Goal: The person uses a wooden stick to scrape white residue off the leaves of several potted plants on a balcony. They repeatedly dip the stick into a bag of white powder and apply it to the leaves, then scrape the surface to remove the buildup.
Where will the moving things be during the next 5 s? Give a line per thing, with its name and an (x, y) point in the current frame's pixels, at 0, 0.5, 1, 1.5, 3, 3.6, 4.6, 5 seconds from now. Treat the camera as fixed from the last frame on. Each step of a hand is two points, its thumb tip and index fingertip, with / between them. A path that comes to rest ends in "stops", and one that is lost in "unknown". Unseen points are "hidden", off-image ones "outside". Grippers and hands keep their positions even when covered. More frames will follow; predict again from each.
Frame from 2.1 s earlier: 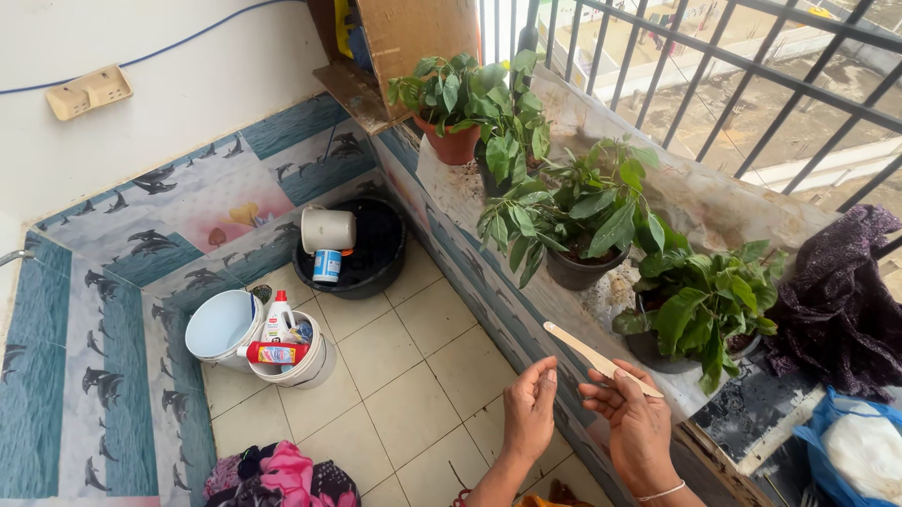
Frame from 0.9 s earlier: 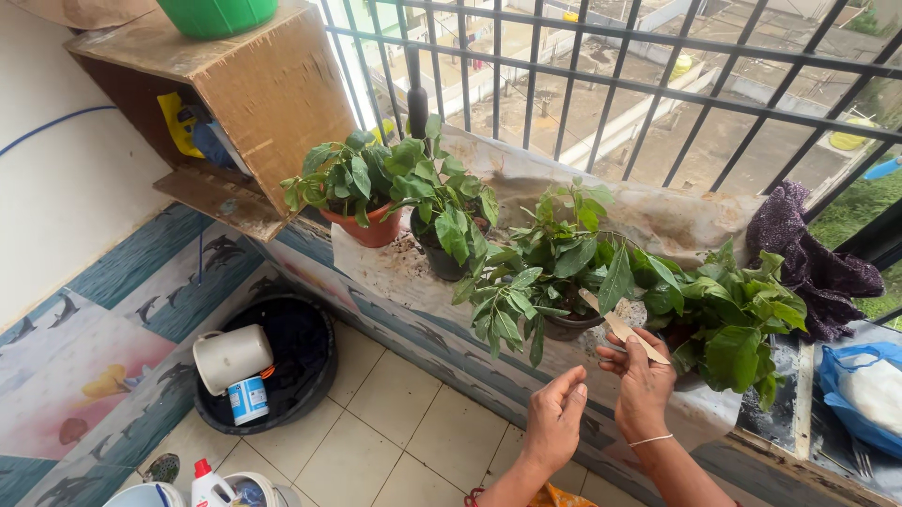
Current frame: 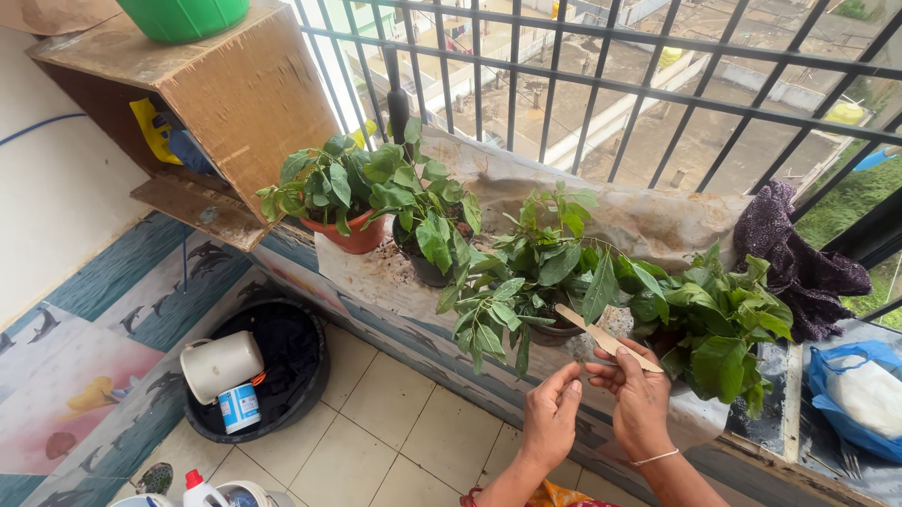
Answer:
flat wooden stick: (607, 341) (615, 386) (614, 421) (655, 449) outside (878, 421) (897, 442) (894, 442)
left hand: (577, 383)/(576, 367) (582, 407)/(577, 394) (603, 449)/(594, 432) (651, 482)/(644, 461) (863, 423)/(826, 403) (853, 417)/(824, 396) unknown
right hand: (624, 352)/(620, 341) (642, 393)/(628, 383) (644, 422)/(623, 415) (688, 455)/(666, 444) outside (901, 424)/(878, 417) outside outside

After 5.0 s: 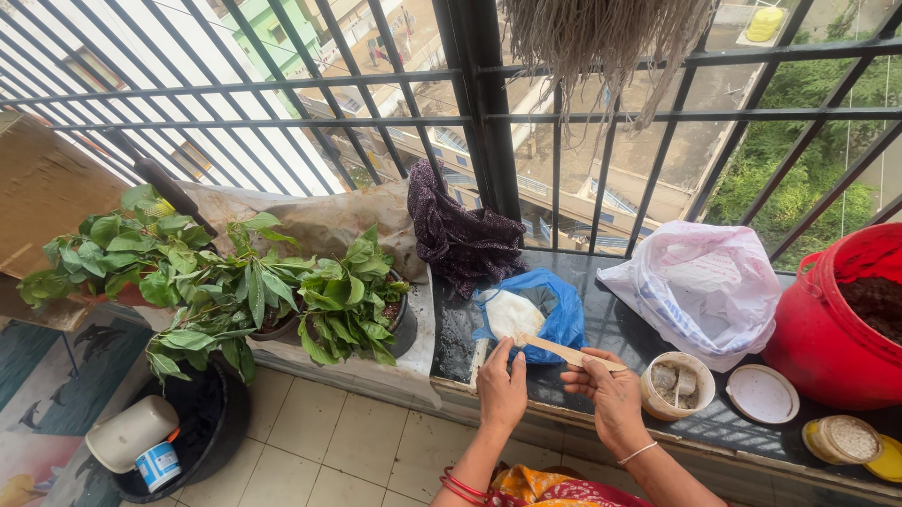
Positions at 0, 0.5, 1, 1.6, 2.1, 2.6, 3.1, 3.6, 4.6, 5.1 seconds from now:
flat wooden stick: (572, 355) (583, 352) (589, 354) (545, 375) (427, 408) (293, 468) (195, 498) (151, 450) (199, 280) (208, 229)
left hand: (519, 353)/(510, 339) (523, 350)/(513, 338) (528, 354)/(518, 339) (527, 394)/(536, 382) (411, 417)/(428, 422) (265, 484)/(282, 493) outside (111, 470)/(134, 472) (143, 302)/(142, 283) (170, 271)/(167, 244)
right hand: (590, 357)/(581, 352) (601, 354)/(591, 349) (611, 358)/(602, 350) (567, 378)/(558, 369) (446, 407)/(439, 398) (313, 466)/(310, 456) (214, 494)/(213, 484) (168, 447)/(169, 436) (205, 286)/(213, 275) (213, 233)/(221, 224)

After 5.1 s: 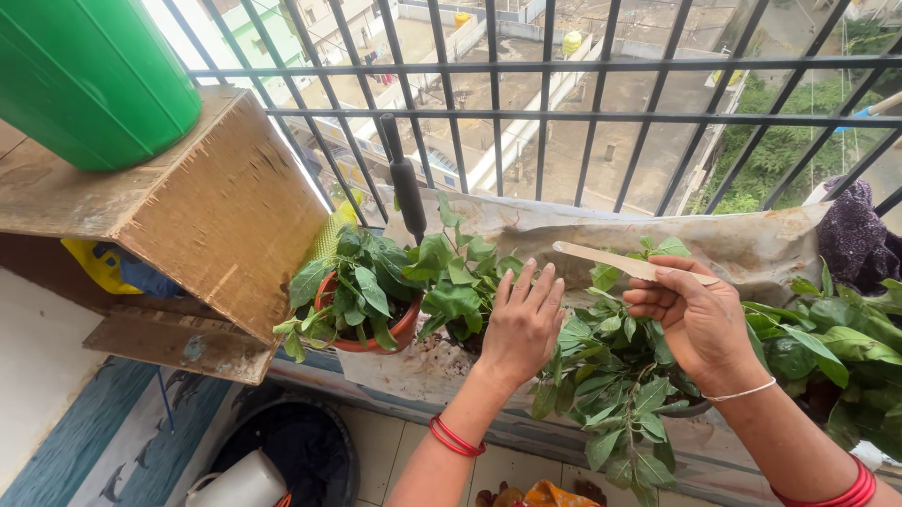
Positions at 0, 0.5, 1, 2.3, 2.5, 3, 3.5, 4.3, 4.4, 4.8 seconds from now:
flat wooden stick: (636, 266) (620, 260) (604, 264) (553, 284) (557, 283) (599, 266) (616, 281) (769, 369) (831, 398) outside
left hand: (562, 318)/(559, 284) (545, 313)/(544, 289) (532, 306)/(528, 283) (512, 329)/(503, 308) (518, 330)/(509, 307) (548, 322)/(542, 292) (570, 333)/(567, 299) (764, 457)/(740, 382) (848, 502)/(815, 418) outside
right hand: (668, 272)/(658, 261) (648, 259)/(634, 253) (628, 262)/(617, 257) (556, 286)/(548, 280) (562, 289)/(555, 281) (618, 266)/(607, 259) (644, 286)/(632, 275) (819, 395)/(798, 371) (890, 428)/(864, 400) outside

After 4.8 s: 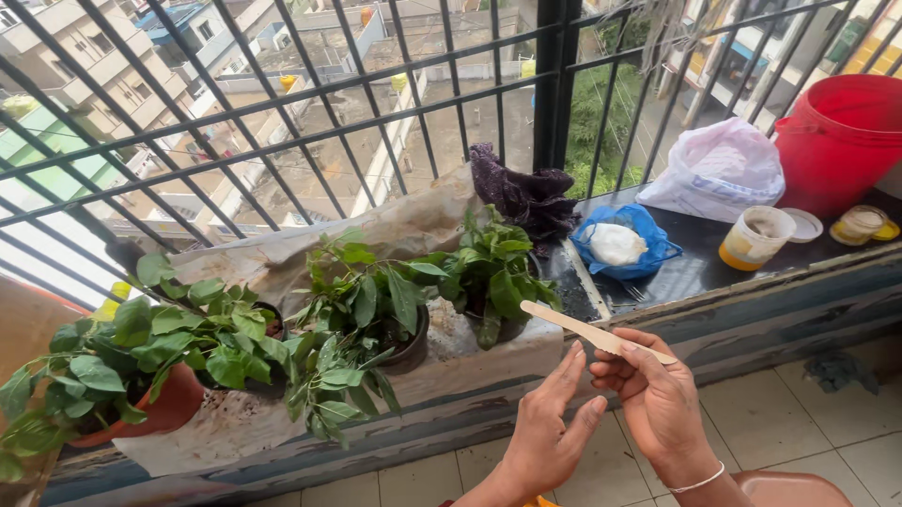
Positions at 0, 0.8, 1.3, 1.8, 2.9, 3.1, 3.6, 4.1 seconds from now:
flat wooden stick: (598, 334) (690, 305) (687, 273) (662, 266) (638, 265) (643, 268) (653, 271) (635, 272)
left hand: (600, 403)/(580, 352) (659, 322)/(641, 290) (624, 284)/(604, 267) (620, 254)/(606, 262) (607, 267)/(602, 274) stops
right hand: (634, 346)/(619, 333) (714, 314)/(707, 307) (707, 279)/(700, 274) (681, 264)/(670, 264) (645, 262)/(632, 263) (654, 265)/(643, 264) (670, 268)/(658, 268) (642, 267)/(631, 267)

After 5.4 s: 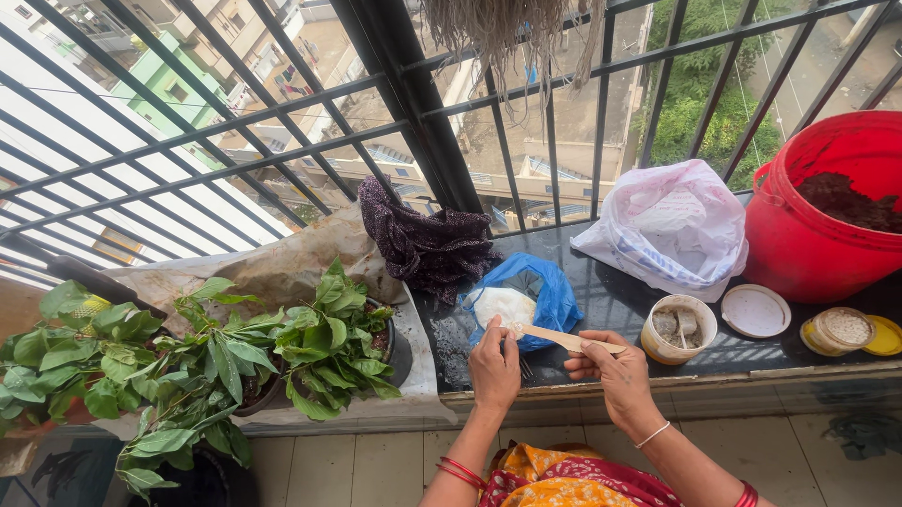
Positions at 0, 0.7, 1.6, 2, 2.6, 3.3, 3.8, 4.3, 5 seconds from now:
flat wooden stick: (572, 341) (571, 342) (587, 351) (541, 368) (392, 488) outside outside outside (71, 477)
left hand: (510, 334)/(509, 338) (511, 334)/(510, 338) (509, 358)/(507, 347) (489, 406)/(486, 392) outside outside outside outside outside
right hand: (586, 341)/(579, 336) (587, 343)/(579, 338) (610, 353)/(599, 345) (568, 363)/(555, 357) (414, 475)/(405, 469) outside outside outside (77, 480)/(85, 466)

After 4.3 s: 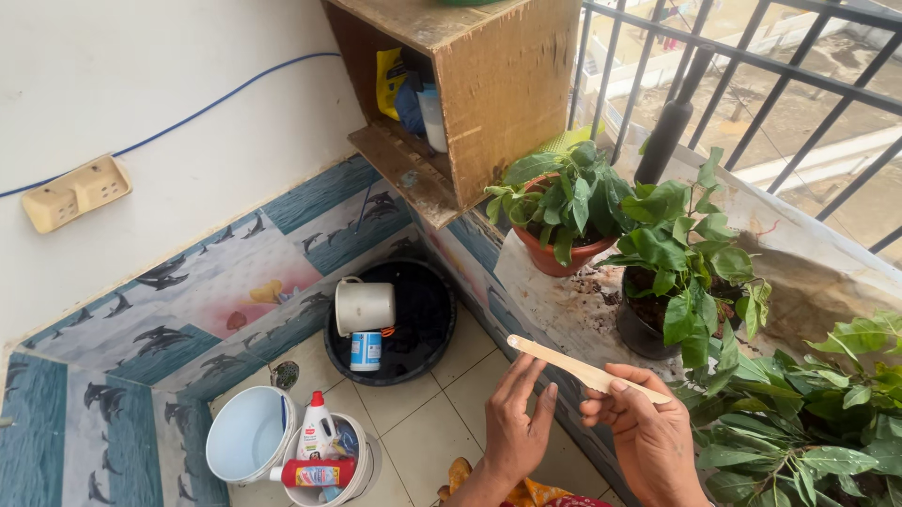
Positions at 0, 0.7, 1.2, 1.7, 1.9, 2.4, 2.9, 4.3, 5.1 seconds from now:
flat wooden stick: (589, 373) (601, 292) (620, 264) (617, 222) (621, 213) (609, 220) (599, 218) (604, 217) (594, 262)
left hand: (553, 386)/(541, 361) (491, 227)/(472, 196) (516, 181)/(507, 163) (543, 182)/(535, 149) (569, 207)/(563, 162) (601, 255)/(604, 193) (592, 260)/(607, 206) (580, 249)/(573, 208) (504, 243)/(504, 212)
right hand: (622, 381)/(610, 370) (627, 307)/(624, 296) (643, 279)/(641, 267) (641, 234)/(639, 223) (643, 223)/(641, 215) (627, 226)/(627, 223) (604, 221)/(610, 220) (619, 227)/(619, 218) (609, 278)/(610, 267)

